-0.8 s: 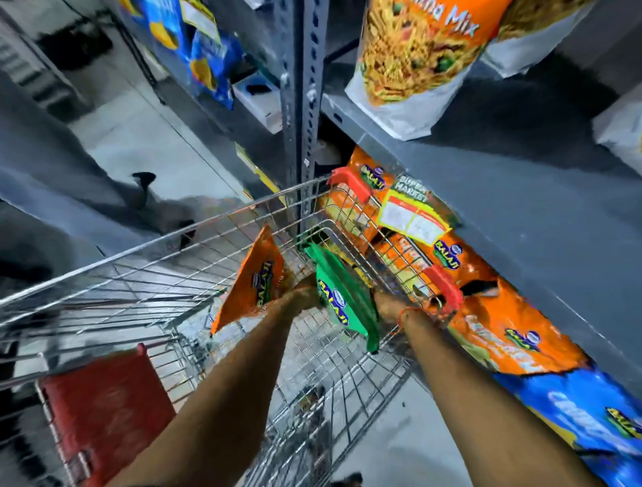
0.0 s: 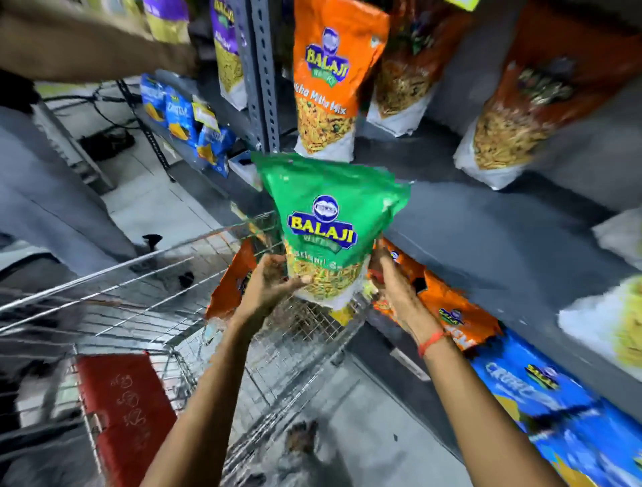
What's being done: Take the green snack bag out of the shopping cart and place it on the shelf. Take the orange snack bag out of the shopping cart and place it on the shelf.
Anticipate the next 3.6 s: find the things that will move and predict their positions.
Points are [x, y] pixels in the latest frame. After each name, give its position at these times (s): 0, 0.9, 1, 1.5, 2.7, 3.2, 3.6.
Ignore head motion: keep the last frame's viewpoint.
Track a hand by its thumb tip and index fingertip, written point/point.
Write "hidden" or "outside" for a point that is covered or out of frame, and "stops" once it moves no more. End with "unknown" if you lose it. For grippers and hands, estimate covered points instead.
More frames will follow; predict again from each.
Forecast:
green Balaji Ratlami Sev snack bag: [326, 229] outside outside outside hidden hidden hidden
orange Balaji Tikha Mitha Mix snack bag: [234, 283] [234, 283] [234, 283] [234, 283] [234, 283] [249, 296] hidden
left hand: [309, 286]/[294, 269] outside outside outside [283, 279]/[281, 283] [256, 316]/[244, 320] unknown
right hand: [369, 244]/[349, 244] outside outside outside [306, 268]/[314, 240] [270, 298]/[278, 279] unknown

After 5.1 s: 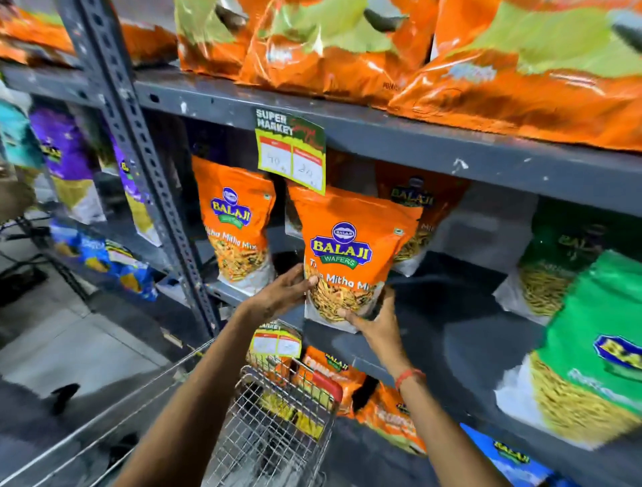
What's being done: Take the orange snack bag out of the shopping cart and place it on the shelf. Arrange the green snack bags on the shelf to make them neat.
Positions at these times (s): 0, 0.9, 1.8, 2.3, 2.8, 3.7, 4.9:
orange Balaji Tikha Mitha Mix snack bag: [344, 256] [345, 257] [372, 266] [372, 265] [369, 289] stops
left hand: [317, 278]/[323, 267] [322, 306]/[320, 280] [343, 319]/[337, 294] [345, 318]/[329, 284] [532, 373]/[519, 312] outside outside
right hand: [338, 310]/[369, 283] [342, 314]/[364, 280] [366, 328]/[389, 300] [371, 321]/[412, 299] [609, 380]/[629, 348] outside outside

